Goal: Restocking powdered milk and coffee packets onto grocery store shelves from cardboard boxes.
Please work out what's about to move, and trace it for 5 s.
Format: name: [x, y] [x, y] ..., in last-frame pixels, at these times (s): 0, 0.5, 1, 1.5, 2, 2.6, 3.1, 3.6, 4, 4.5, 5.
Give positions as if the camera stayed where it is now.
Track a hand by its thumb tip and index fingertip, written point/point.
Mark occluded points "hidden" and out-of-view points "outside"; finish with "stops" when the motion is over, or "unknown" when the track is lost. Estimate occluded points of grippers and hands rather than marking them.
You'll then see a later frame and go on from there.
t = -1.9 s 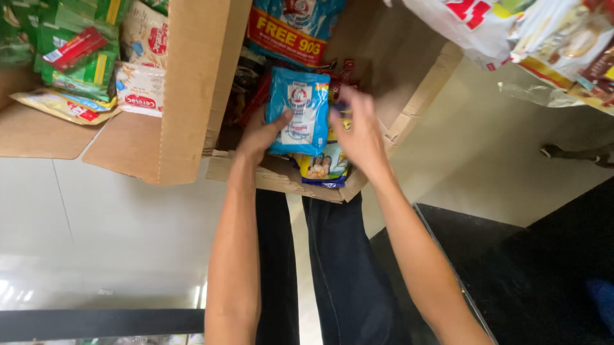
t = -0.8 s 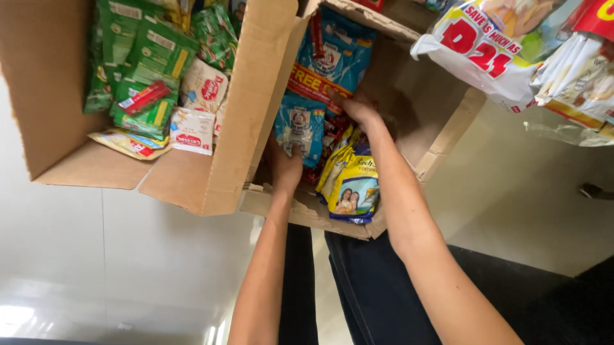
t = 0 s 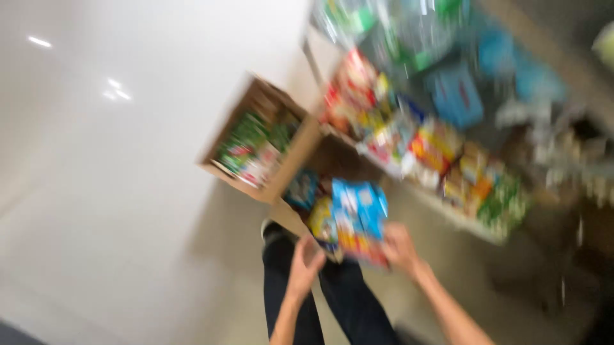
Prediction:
large blue Bear Brand milk pouch with red FREE 90G band: [360, 218] outside hidden hidden hidden hidden hidden hidden hidden hidden hidden
left hand: [323, 256]/[310, 236] outside outside unknown
right hand: [376, 246]/[369, 234] outside/[199, 333] unknown

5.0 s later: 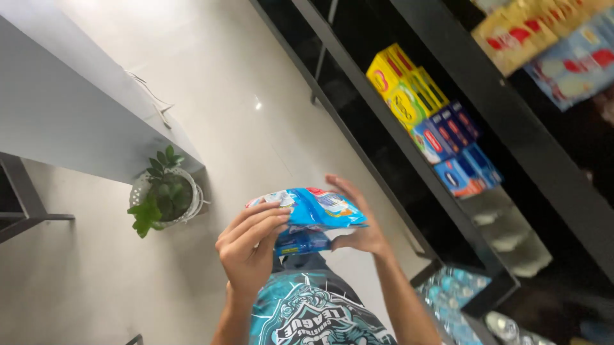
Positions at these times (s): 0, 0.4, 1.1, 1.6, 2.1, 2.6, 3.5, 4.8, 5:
large blue Bear Brand milk pouch with red FREE 90G band: [309, 218] [252, 103] outside outside outside outside outside outside outside
left hand: [286, 220]/[283, 214] [218, 78]/[215, 72] outside outside outside outside outside outside outside
right hand: [330, 254]/[337, 180] [259, 140]/[281, 81] outside outside outside outside outside outside outside

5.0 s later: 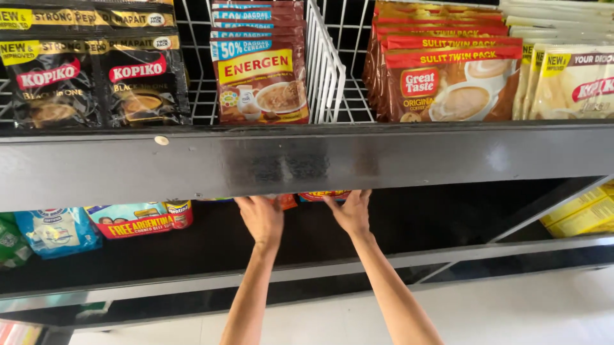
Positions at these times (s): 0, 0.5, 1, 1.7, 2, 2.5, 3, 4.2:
large blue Bear Brand milk pouch with red FREE 90G band: [323, 196] [322, 196] hidden hidden hidden [319, 192] [319, 192] [378, 188]
small orange packet: [287, 201] [291, 202] hidden hidden hidden [266, 201] [268, 197] [324, 195]
left hand: [279, 195]/[253, 181] [280, 198]/[267, 184] outside/[292, 325] outside [203, 315]/[193, 271] [264, 203]/[253, 185] [271, 191]/[261, 173] [327, 189]/[323, 177]
right hand: [326, 198]/[358, 174] [332, 195]/[350, 177] outside/[399, 320] outside [302, 297]/[305, 266] [276, 219]/[278, 193] [271, 216]/[295, 179] [345, 193]/[363, 183]

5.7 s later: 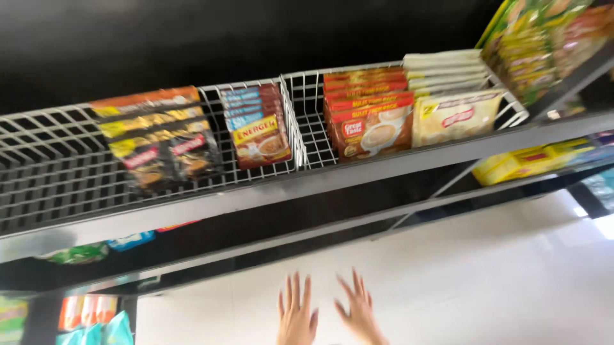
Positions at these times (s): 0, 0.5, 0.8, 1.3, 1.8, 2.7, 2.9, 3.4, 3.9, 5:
left hand: [315, 312]/[306, 279] outside/[361, 342] outside/[510, 303] outside outside outside outside outside unknown
right hand: [333, 302]/[337, 276] outside outside outside outside outside outside outside unknown

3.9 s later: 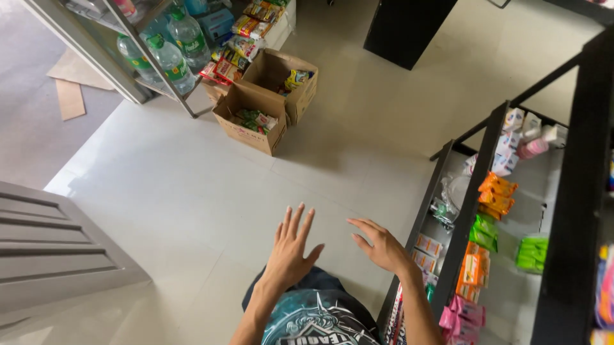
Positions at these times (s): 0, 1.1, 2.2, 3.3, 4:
small blue Bear Brand milk pouch: hidden outside [273, 81] [273, 120] [252, 259]
left hand: [322, 247]/[312, 209] [275, 26]/[270, 21] [285, 73]/[282, 76] [273, 99]/[278, 124] [263, 275]/[261, 278]
right hand: [353, 235]/[349, 218] [295, 22]/[291, 23] [284, 90]/[283, 89] [272, 105]/[257, 123] [250, 236]/[243, 269]

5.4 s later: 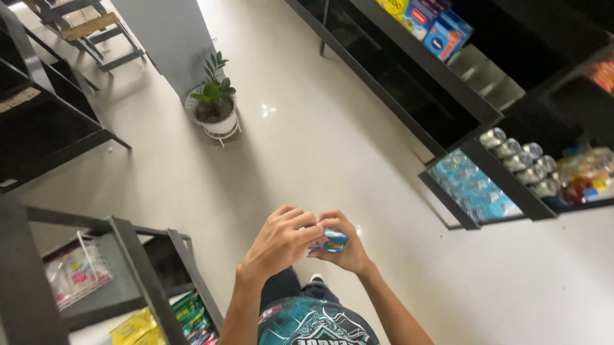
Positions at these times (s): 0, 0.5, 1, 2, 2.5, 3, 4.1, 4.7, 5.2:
small blue Bear Brand milk pouch: [328, 241] [286, 73] [293, 6] outside outside outside outside outside outside
left hand: [313, 240]/[318, 234] [278, 52]/[275, 46] outside outside outside outside outside outside outside
right hand: [309, 257]/[317, 224] [283, 97]/[281, 66] outside outside outside outside outside outside outside

